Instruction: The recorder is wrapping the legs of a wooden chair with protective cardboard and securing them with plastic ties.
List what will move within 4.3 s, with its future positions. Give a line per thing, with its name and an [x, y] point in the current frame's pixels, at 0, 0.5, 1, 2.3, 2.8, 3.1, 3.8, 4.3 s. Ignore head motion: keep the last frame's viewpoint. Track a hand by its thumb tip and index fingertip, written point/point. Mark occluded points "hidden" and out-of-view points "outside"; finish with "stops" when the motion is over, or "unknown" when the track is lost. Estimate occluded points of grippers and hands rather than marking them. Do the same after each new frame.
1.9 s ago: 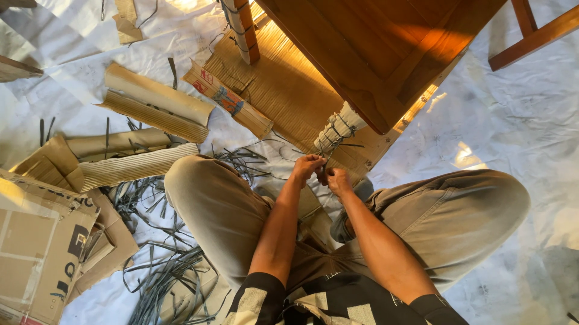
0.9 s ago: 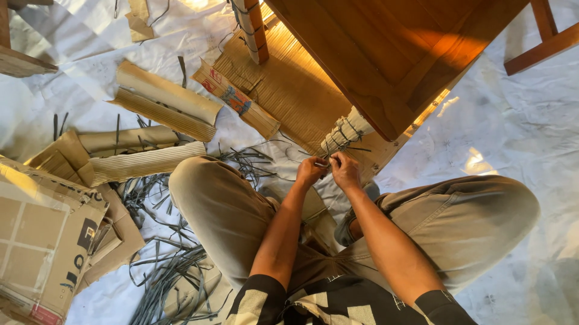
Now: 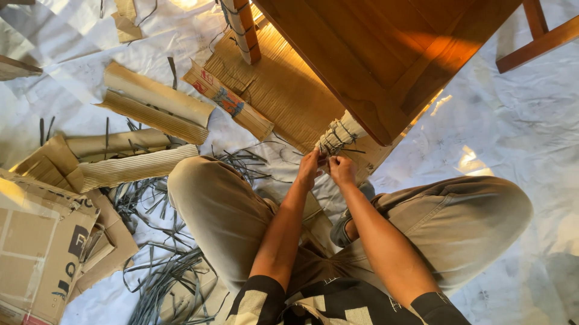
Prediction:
left hand: [317, 147]/[324, 155] [326, 165]/[327, 155] [320, 158]/[319, 162] [334, 166]/[332, 162] [330, 166]/[332, 160] [328, 167]/[329, 160] [326, 159]/[323, 159] [326, 154]/[328, 158]

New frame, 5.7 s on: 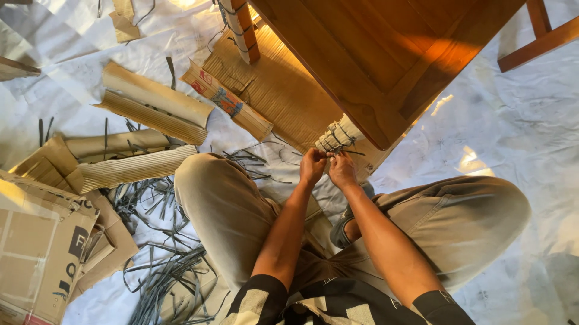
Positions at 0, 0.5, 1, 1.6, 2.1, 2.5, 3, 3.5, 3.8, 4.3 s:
wooden chair: [385, 45] [385, 45] [385, 45] [385, 45] [385, 45] [385, 45] outside outside outside outside
black plastic tie: [328, 154] [329, 154] [330, 153] [331, 156] [328, 156] [340, 144] [337, 140] stops
left hand: [326, 158]/[324, 154] [327, 158]/[325, 154] [325, 153]/[324, 153] [327, 152]/[325, 147] [333, 153]/[330, 153] [329, 139]/[328, 133] [263, 24]/[262, 24] outside outside outside
right hand: [331, 158]/[326, 156] [331, 158]/[330, 156] [334, 157]/[339, 158] [329, 163]/[331, 164] [324, 171]/[327, 173] [358, 135]/[358, 140] [448, 49]/[462, 31] [428, 72]/[448, 58] [439, 64]/[455, 44] [456, 28]/outside

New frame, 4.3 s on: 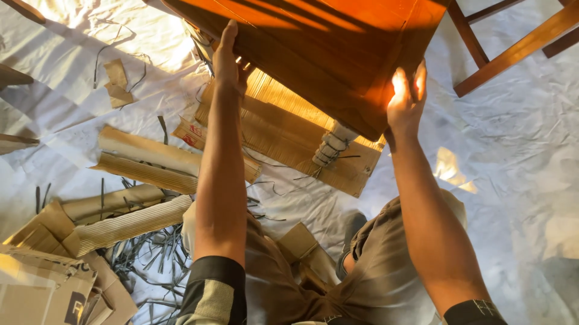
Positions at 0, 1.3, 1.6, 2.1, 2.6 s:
wooden chair: [321, 32] [318, 69] [319, 68] [327, 72] [327, 77]
left hand: [231, 25]/[244, 30] [262, 114]/[259, 110] [266, 115]/[269, 112] [287, 129]/[281, 124] [295, 143]/[287, 136]
right hand: [399, 76]/[408, 49] [427, 67]/[422, 65] [437, 89]/[434, 98] [451, 86]/[452, 103] [458, 86]/[457, 91]

